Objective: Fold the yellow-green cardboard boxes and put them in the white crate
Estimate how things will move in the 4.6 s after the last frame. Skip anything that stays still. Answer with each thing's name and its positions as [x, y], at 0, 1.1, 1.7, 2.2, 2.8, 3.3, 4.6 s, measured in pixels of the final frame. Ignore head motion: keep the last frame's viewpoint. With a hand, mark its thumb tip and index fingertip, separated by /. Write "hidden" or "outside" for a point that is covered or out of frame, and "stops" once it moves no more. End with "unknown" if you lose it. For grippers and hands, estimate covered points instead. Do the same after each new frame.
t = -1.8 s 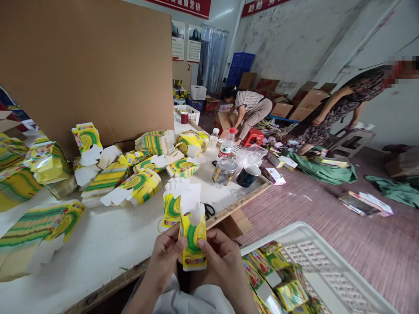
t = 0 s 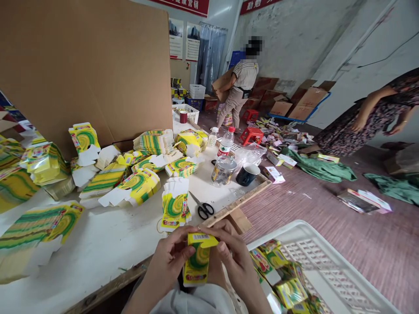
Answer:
yellow-green cardboard box: [197, 258] [196, 258] [203, 261] [232, 269] [276, 280] stops
yellow-green cardboard box: [175, 207] [175, 207] [175, 207] [174, 206] [204, 225] [190, 245] [195, 249]
left hand: [196, 245]/[199, 231] [194, 244]/[195, 225] [197, 245]/[202, 233] [166, 219]/[158, 209] [190, 239]/[190, 239] [185, 246]/[196, 232] [191, 242]/[187, 218]
right hand: [214, 239]/[200, 233] [201, 237]/[198, 223] [206, 239]/[200, 231] [275, 233]/[273, 233] [211, 230]/[213, 228] [200, 240]/[197, 238] [204, 237]/[202, 220]

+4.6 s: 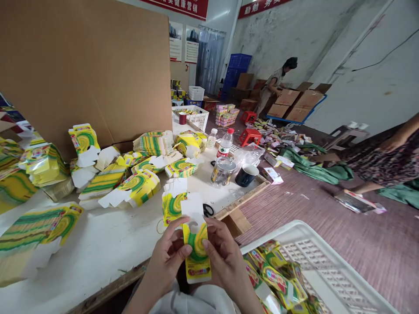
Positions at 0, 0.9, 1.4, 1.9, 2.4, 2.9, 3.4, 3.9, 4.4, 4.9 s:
yellow-green cardboard box: [196, 249] [202, 260] [198, 257] [197, 258] [271, 259] hidden hidden hidden hidden hidden
yellow-green cardboard box: [173, 207] [173, 207] [173, 207] [173, 207] [173, 207] [185, 212] [190, 247] [190, 238] [193, 241] [198, 254]
left hand: [192, 242]/[187, 219] [198, 251]/[197, 224] [195, 247]/[196, 227] [196, 246]/[195, 225] [181, 225]/[178, 206] [185, 235]/[192, 231] [179, 238]/[188, 233] [188, 234]/[192, 227] [189, 234]/[186, 234] [193, 248]/[190, 225]

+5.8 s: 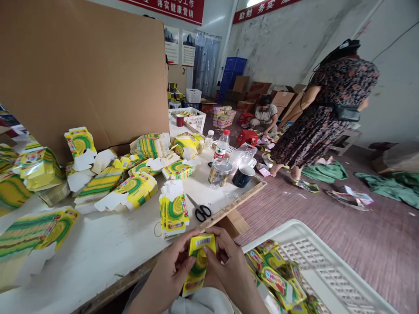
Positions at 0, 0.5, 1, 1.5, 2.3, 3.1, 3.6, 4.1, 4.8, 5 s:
yellow-green cardboard box: [198, 263] [197, 264] [272, 260] hidden hidden hidden hidden hidden hidden hidden
yellow-green cardboard box: [175, 211] [175, 211] [175, 211] [178, 210] [179, 252] [196, 241] [205, 273] [204, 261] [202, 265] [206, 268]
left hand: [196, 255]/[199, 231] [196, 254]/[197, 231] [184, 235]/[184, 210] [167, 232]/[178, 221] [172, 260]/[191, 234] [189, 240]/[179, 218] [198, 270]/[198, 237] [202, 257]/[204, 233] [201, 259]/[201, 233] [204, 262]/[205, 236]
right hand: [205, 247]/[202, 231] [204, 245]/[201, 231] [251, 242]/[250, 243] [197, 244]/[193, 246] [194, 247]/[193, 248] [204, 245]/[205, 230] [212, 251]/[204, 254] [208, 246]/[205, 231] [206, 244]/[200, 231] [211, 243]/[206, 239]

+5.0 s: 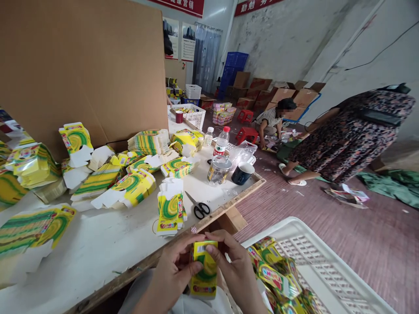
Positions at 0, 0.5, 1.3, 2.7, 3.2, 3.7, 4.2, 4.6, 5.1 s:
yellow-green cardboard box: [170, 209] [171, 205] [186, 241] [202, 270] [200, 259] [199, 258] [260, 257] hidden hidden
yellow-green cardboard box: hidden hidden [168, 209] [168, 209] [168, 209] [168, 209] [168, 209] [172, 208] [185, 232]
left hand: [202, 260]/[204, 234] [173, 229]/[180, 221] [176, 238]/[183, 218] [196, 259]/[196, 228] [197, 252]/[201, 231] [196, 251]/[198, 230] [172, 230]/[175, 210] [166, 232]/[176, 217] [174, 240]/[170, 211]
right hand: [210, 241]/[205, 237] [225, 239]/[221, 240] [201, 241]/[198, 232] [211, 243]/[208, 249] [208, 244]/[205, 230] [206, 243]/[204, 229] [243, 241]/[241, 237] [197, 236]/[191, 240] [201, 237]/[198, 230]

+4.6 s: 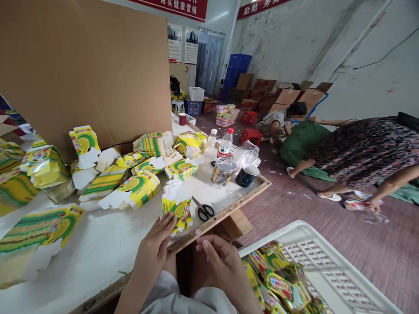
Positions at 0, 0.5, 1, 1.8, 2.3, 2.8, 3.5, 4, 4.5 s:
yellow-green cardboard box: [178, 209] [192, 233] [192, 246] [193, 245] [189, 263] [190, 275] [191, 253] [198, 247] [204, 267]
left hand: [171, 233]/[181, 218] [179, 241]/[175, 212] [186, 248]/[195, 226] [185, 240]/[195, 233] [188, 240]/[196, 240] [199, 250]/[211, 251] [192, 239]/[194, 234] [195, 244]/[189, 219] [203, 263]/[197, 226]
right hand: [203, 238]/[196, 242] [207, 239]/[203, 232] [201, 247]/[198, 240] [201, 242]/[201, 248] [204, 252]/[197, 227] [210, 246]/[207, 251] [196, 248]/[194, 257] [210, 244]/[209, 223] [218, 239]/[214, 229]

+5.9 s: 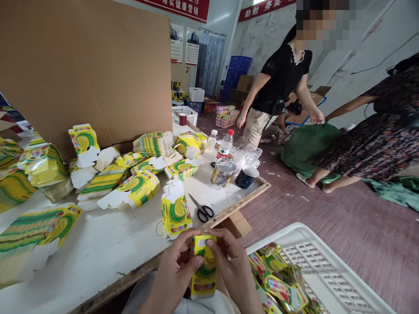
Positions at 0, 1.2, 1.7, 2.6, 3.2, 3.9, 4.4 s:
yellow-green cardboard box: [177, 212] [188, 245] [191, 242] [203, 268] [203, 262] [200, 262] [268, 251]
left hand: [203, 254]/[201, 232] [181, 243]/[189, 224] [188, 253]/[197, 231] [197, 257]/[196, 237] [199, 253]/[202, 233] [198, 253]/[201, 231] [182, 232]/[177, 207]
right hand: [207, 238]/[204, 231] [202, 243]/[198, 238] [201, 247]/[198, 242] [211, 245]/[205, 237] [213, 244]/[207, 233] [206, 248]/[204, 232] [253, 245]/[253, 239]

